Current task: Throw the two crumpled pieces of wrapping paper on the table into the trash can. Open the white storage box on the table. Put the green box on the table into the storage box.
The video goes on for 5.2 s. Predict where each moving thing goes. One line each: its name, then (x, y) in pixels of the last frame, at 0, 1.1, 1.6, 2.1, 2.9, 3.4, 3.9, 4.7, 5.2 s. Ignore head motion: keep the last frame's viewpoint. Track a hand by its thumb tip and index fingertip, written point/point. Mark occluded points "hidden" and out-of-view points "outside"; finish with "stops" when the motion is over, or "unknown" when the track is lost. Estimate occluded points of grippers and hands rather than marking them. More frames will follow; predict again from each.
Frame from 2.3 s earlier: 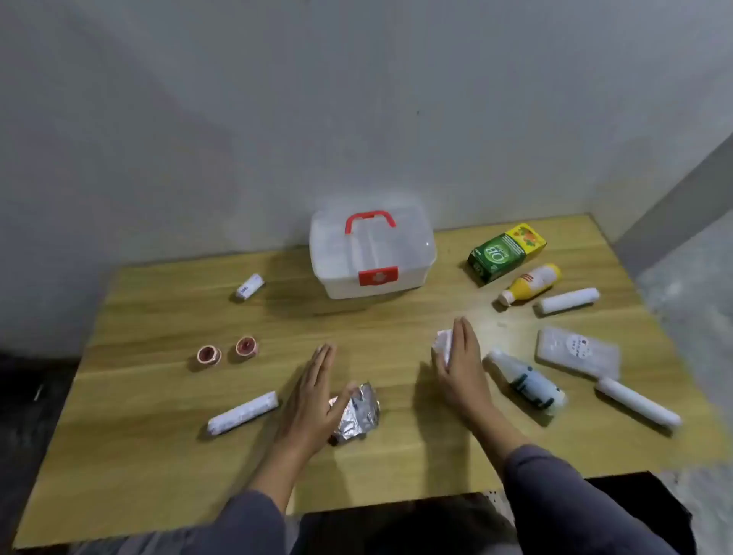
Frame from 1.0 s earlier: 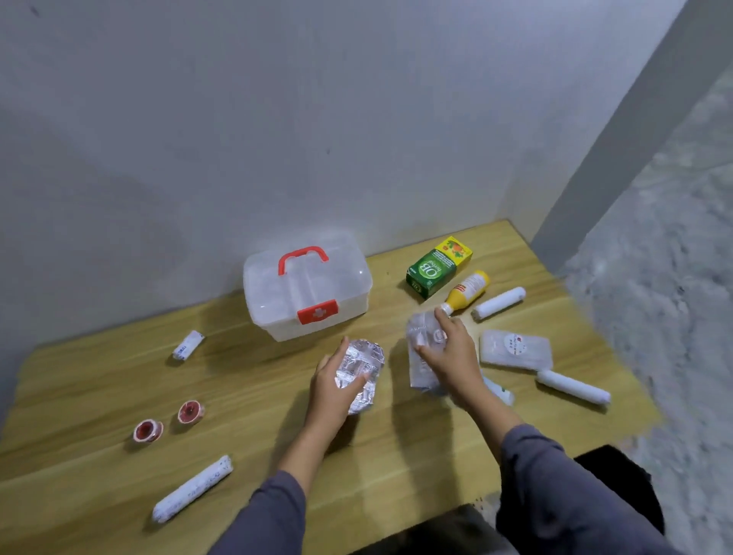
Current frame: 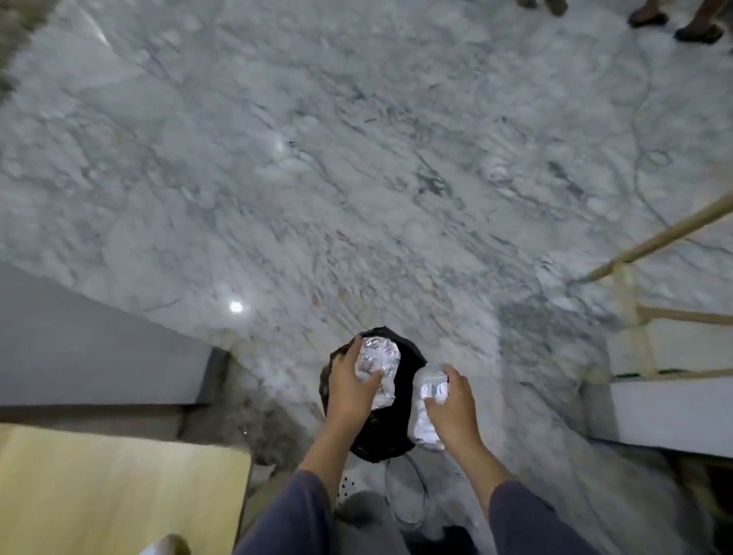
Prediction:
left hand: (379, 370)/(360, 337) (217, 403)/(158, 327) unknown
right hand: (431, 401)/(439, 367) (304, 378)/(325, 309) unknown

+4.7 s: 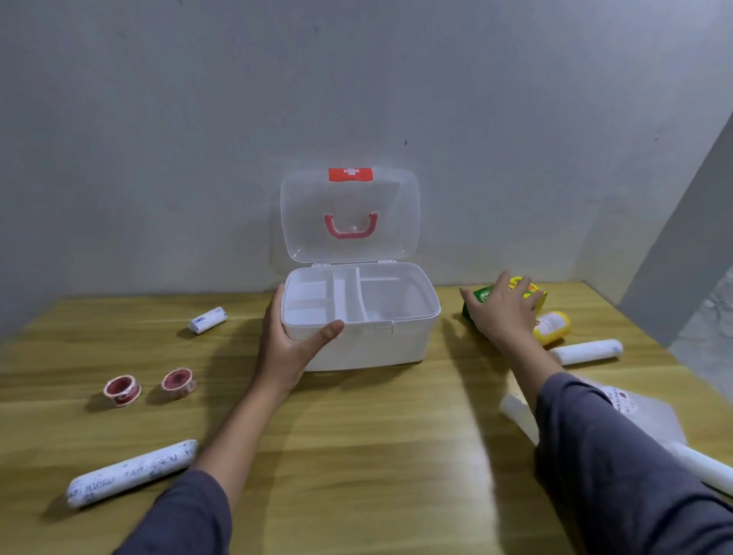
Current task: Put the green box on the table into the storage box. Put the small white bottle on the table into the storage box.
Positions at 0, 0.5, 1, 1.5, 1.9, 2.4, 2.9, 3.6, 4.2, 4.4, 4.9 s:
green and yellow carton: (504, 298) (478, 292) (484, 256) (415, 283) (395, 302) (396, 307) (387, 305) (378, 314) (366, 311) (371, 315) (371, 315)
flat clear plastic case: (633, 412) (633, 412) (633, 412) (633, 412) (633, 412) (633, 412) (633, 412) (633, 412) (633, 412) (633, 412) (599, 407)
left hand: (344, 320)/(302, 277) (343, 325)/(296, 277) (344, 326)/(293, 279) (344, 324)/(298, 281) (342, 325)/(297, 283) (339, 327)/(296, 284) (340, 326)/(293, 286) (339, 329)/(294, 287) (335, 330)/(285, 283) (334, 328)/(289, 282) (332, 325)/(284, 288)
right hand: (465, 289)/(507, 276) (448, 303)/(474, 289) (498, 266)/(492, 246) (425, 282)/(422, 265) (394, 291)/(392, 278) (393, 309)/(390, 292) (386, 314)/(378, 290) (393, 323)/(384, 301) (375, 314)/(367, 295) (407, 291)/(407, 272) (579, 421)/(580, 372)

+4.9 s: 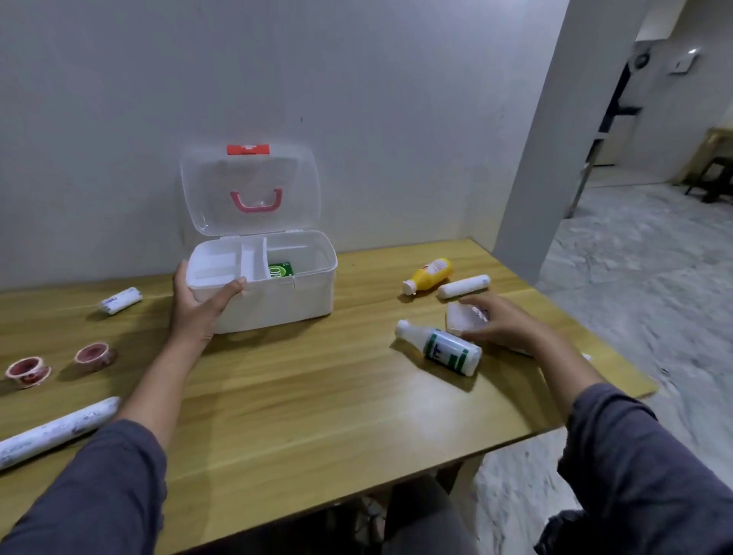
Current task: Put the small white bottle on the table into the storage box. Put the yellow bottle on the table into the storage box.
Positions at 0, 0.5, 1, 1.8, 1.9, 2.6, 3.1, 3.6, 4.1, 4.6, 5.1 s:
flat clear plastic case: (467, 319) (369, 233) (278, 258) (276, 258) (275, 266) (275, 266) (275, 266) hidden hidden hidden hidden
white bottle with green label: (442, 348) (442, 348) (442, 348) (442, 348) (442, 348) (442, 348) (427, 331) (287, 243) (287, 261) stops
yellow bottle with white cap: (428, 276) (428, 276) (428, 276) (428, 276) (428, 276) (428, 276) (428, 276) (428, 276) (428, 276) (422, 277) (387, 261)
right hand: (455, 332)/(458, 299) (358, 254)/(365, 216) (271, 280)/(269, 247) (267, 274)/(263, 255) (280, 276)/(276, 250) (336, 253)/(338, 240) (393, 318)/(404, 319) (266, 223)/(278, 212) (298, 246)/(302, 236) (416, 296)/(404, 280) (373, 241)/(376, 236)

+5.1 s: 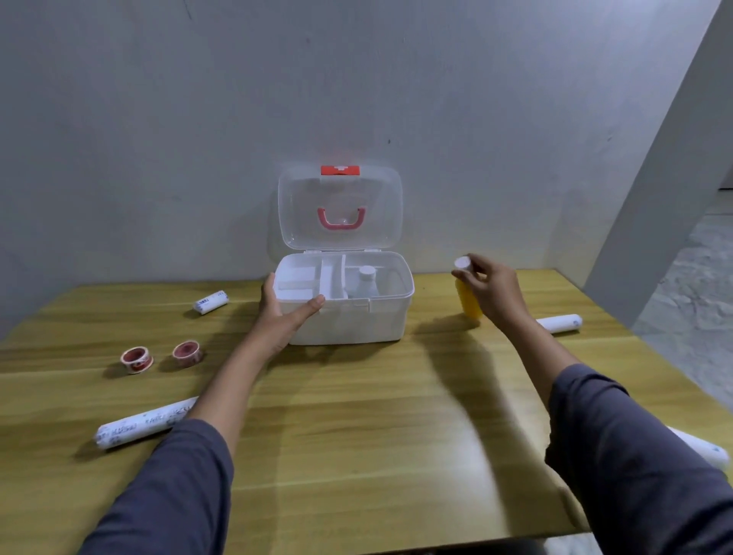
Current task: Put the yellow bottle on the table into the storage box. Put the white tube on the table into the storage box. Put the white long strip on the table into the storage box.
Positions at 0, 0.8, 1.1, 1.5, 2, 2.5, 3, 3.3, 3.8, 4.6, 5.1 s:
yellow bottle with white cap: (467, 292) (388, 285) stops
long white tube roll: (700, 449) (700, 449) (700, 449) (700, 449) (573, 375) (538, 329) (462, 240) (400, 235) (385, 262) hidden hidden
short white tube roll: (558, 324) (558, 324) (558, 324) (558, 324) (558, 324) (543, 323) (463, 228) (409, 225) (391, 262) hidden hidden
long white printed bandage roll: (145, 423) (145, 423) (145, 423) (145, 423) (145, 423) (145, 423) (145, 423) (145, 423) (145, 423) (145, 423) (173, 410)
left hand: (323, 294)/(275, 267) (323, 295)/(275, 268) (325, 294)/(274, 270) (323, 293)/(276, 272) (323, 294)/(276, 272) (326, 296)/(275, 273) (326, 297)/(279, 273) (326, 297)/(281, 271) (326, 295)/(277, 274) (325, 298)/(275, 272) (217, 388)/(181, 341)
right hand: (452, 269)/(456, 263) (377, 278)/(387, 261) (426, 291)/(430, 278) (578, 386)/(587, 365) (531, 365)/(540, 331) (499, 333)/(512, 320) (456, 209)/(451, 215) (395, 213)/(405, 216) (380, 261)/(380, 255) (384, 261)/(394, 281) (385, 262)/(398, 273)

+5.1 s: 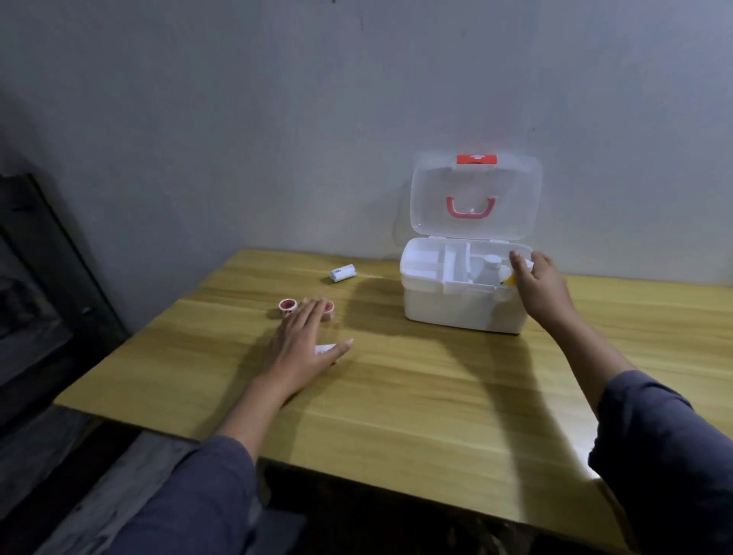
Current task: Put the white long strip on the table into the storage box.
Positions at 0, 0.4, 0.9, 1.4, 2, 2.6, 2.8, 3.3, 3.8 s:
long white printed bandage roll: (314, 350) (308, 334) (362, 315) (355, 284) (366, 257) (428, 255) (430, 257) (446, 233) (463, 256)
small white gauze roll: (342, 272) (342, 272) (342, 272) (344, 273) hidden hidden hidden (424, 274) (424, 274)
left hand: (351, 339)/(323, 298) (337, 310)/(309, 280) (391, 296)/(363, 266) (380, 267)/(356, 269) (381, 232)/(373, 250) (463, 250)/(437, 270) (464, 255)/(450, 264) (462, 231)/(454, 230) (474, 256)/(463, 240)

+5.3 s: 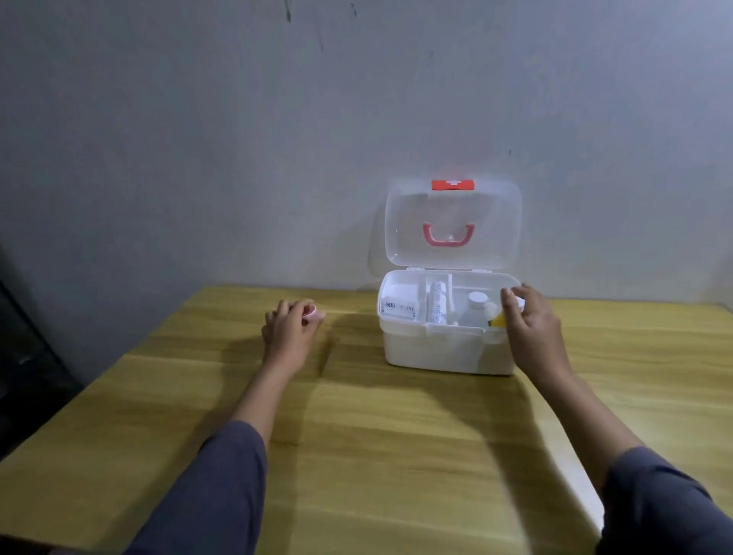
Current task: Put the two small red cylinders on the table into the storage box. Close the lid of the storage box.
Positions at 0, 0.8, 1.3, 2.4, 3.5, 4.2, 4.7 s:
white storage box with clear lid and red handle: (451, 287) (451, 287) (451, 287) (451, 287) (453, 310) stops
red and white tape roll: (286, 317) (355, 299) (399, 288) (396, 287) hidden hidden hidden
red and white tape roll: (310, 311) (416, 285) (416, 284) (416, 284) hidden hidden hidden
left hand: (320, 317)/(310, 311) (401, 280)/(410, 279) (401, 276)/(402, 281) (437, 326)/(407, 283) (434, 344)/(407, 295) (431, 346)/(388, 287) (437, 339)/(379, 278)
right hand: (506, 291)/(509, 287) (503, 289)/(512, 282) (504, 291)/(510, 284) (491, 219)/(509, 206) (458, 324)/(455, 310) (448, 330)/(466, 283) (466, 314)/(487, 268)

